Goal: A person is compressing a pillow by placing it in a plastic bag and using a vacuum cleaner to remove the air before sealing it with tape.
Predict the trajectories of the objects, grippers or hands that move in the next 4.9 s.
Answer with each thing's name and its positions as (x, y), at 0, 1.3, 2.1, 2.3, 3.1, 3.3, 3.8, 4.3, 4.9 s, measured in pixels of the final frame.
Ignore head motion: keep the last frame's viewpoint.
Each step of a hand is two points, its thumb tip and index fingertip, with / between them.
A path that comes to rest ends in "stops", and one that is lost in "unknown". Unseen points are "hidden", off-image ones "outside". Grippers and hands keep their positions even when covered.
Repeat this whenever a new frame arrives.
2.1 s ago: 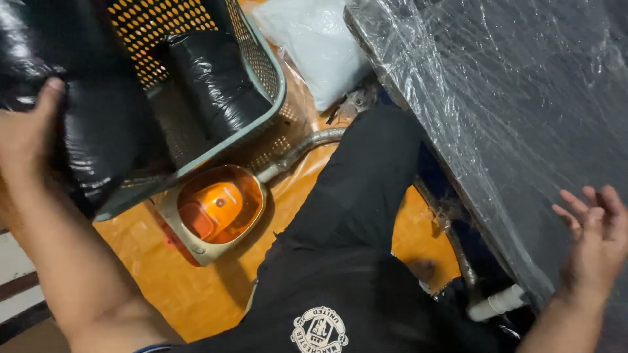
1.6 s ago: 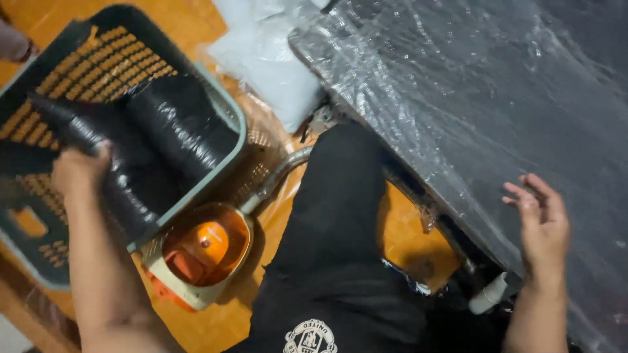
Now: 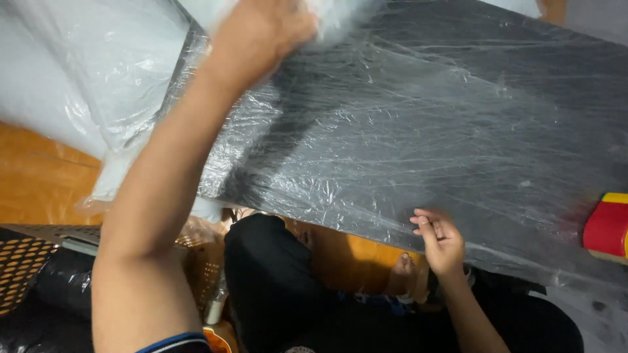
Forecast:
white pillow in clear plastic bag: (304, 12) (398, 125) (451, 153) (504, 169) (519, 153) (515, 153) (517, 155) (520, 153) (508, 151)
left hand: (300, 54)/(311, 49) (345, 176)/(311, 133) (441, 175)/(411, 116) (517, 216)/(525, 155) (351, 73)/(351, 50) (353, 64)/(354, 45) (347, 51)/(347, 49) (365, 49)/(349, 29) (371, 46)/(347, 24)
right hand: (424, 221)/(420, 213) (442, 224)/(464, 207) (471, 255)/(465, 237) (487, 256)/(481, 239) (550, 283)/(555, 272) (549, 285)/(556, 275) (553, 288)/(556, 279) (554, 288)/(557, 278) (544, 285)/(543, 276)

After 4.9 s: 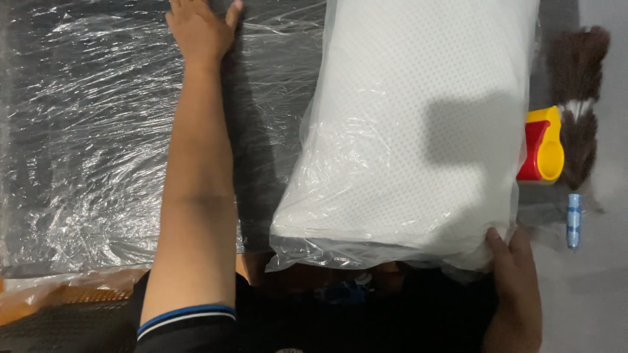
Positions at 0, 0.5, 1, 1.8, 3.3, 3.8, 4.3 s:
white pillow in clear plastic bag: (417, 118) (417, 129) (417, 129) (417, 129) (564, 148) (461, 148) (461, 148)
red and yellow tape dispenser: (541, 146) (541, 146) (539, 138) (347, 105) hidden hidden (383, 71)
left hand: (247, 7)/outside (205, 14)/(192, 11) (164, 19)/(165, 20) (332, 172)/(331, 133) (608, 200)/outside (425, 88)/(436, 75) (311, 70)/(330, 56)
right hand: (494, 237)/(496, 221) (543, 214)/(547, 200) (537, 159)/(553, 155) (316, 174)/(342, 148) unknown

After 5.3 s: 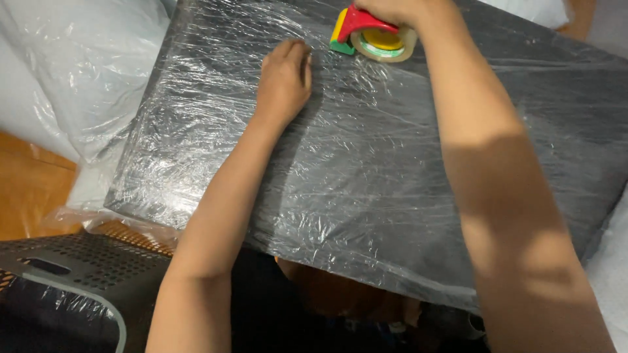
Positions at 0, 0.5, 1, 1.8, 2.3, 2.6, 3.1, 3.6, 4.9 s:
red and yellow tape dispenser: hidden hidden (374, 38) hidden hidden hidden (380, 47) (426, 49) (524, 100)
left hand: (307, 61)/(308, 53) (317, 65)/(328, 34) (321, 64)/(326, 38) (324, 67)/(330, 39) (324, 65)/(328, 40) (323, 65)/(327, 40) (322, 65)/(326, 43) (321, 69)/(326, 45) (326, 68)/(332, 49)

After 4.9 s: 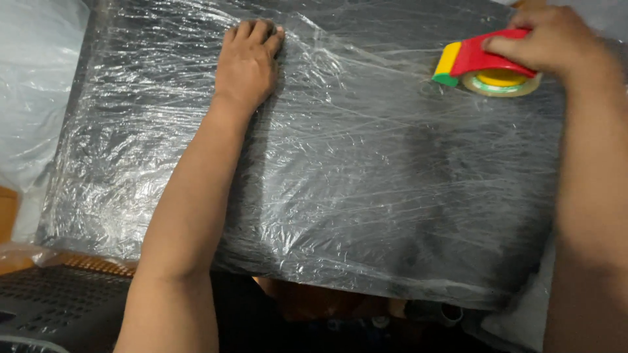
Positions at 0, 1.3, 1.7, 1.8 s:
left hand: (275, 52)/(278, 29) (391, 70)/(385, 36) (344, 40)/outside (376, 70)/(387, 23)
right hand: (496, 46)/(516, 42) (479, 45)/(501, 35) (479, 44)/(502, 28) (480, 47)/(502, 36)

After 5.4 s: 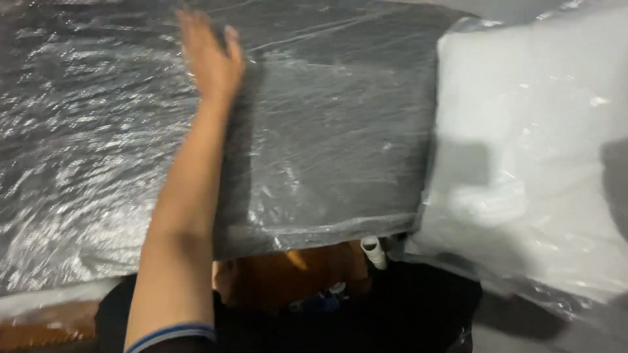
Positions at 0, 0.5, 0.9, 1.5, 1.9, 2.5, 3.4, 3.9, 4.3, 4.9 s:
white pillow in clear plastic bag: (535, 152) (539, 155) (522, 140) (350, 71) (318, 62) (316, 118) (327, 121) (319, 111) (324, 116) (326, 114)
red and yellow tape dispenser: hidden hidden hidden (482, 173) (481, 195) stops
brown feather duster with blue handle: hidden hidden hidden (522, 152) (522, 152) (522, 152) (522, 152) (503, 120) (521, 115) (313, 157)
left hand: (237, 36)/(213, 24) (586, 293)/(625, 288) (491, 201)/(513, 190) (235, 77)/(215, 66) (203, 127)/(185, 115) (175, 226)/(181, 223) (213, 266)/(183, 241) (234, 230)/(216, 210) (224, 226)/(226, 213) (232, 235)/(231, 220)

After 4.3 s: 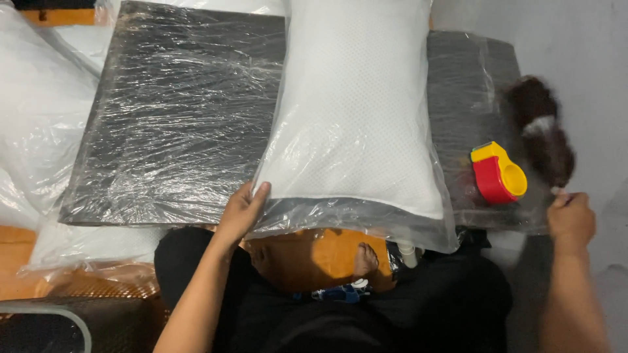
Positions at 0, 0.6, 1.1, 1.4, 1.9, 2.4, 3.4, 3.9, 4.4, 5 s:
white pillow in clear plastic bag: (355, 113) (356, 112) (355, 106) (357, 109) (354, 107) (347, 102) (315, 130) (312, 120) (307, 125) (313, 119)
brown feather duster with blue handle: (545, 137) (343, 140) (384, 109) (411, 89) (459, 53) (452, 52) (292, 17) (301, 106) outside (428, 8)
left hand: (266, 183)/(268, 184) (271, 196)/(270, 190) (273, 198)/(271, 190) (276, 196)/(272, 189) (273, 193)/(265, 187) (270, 168)/(251, 134) (263, 192)/(269, 172) (217, 233)/(227, 233) (213, 271)/(214, 274) (321, 146)/(290, 100)
right hand: (564, 192)/(572, 200) (444, 118)/(441, 104) (446, 3)/(459, 3) (478, 5)/(491, 13) (466, 133)/(472, 124) (446, 115)/(441, 126) (351, 67)/(366, 76) (408, 68)/(418, 50) outside (464, 40)/(477, 49)

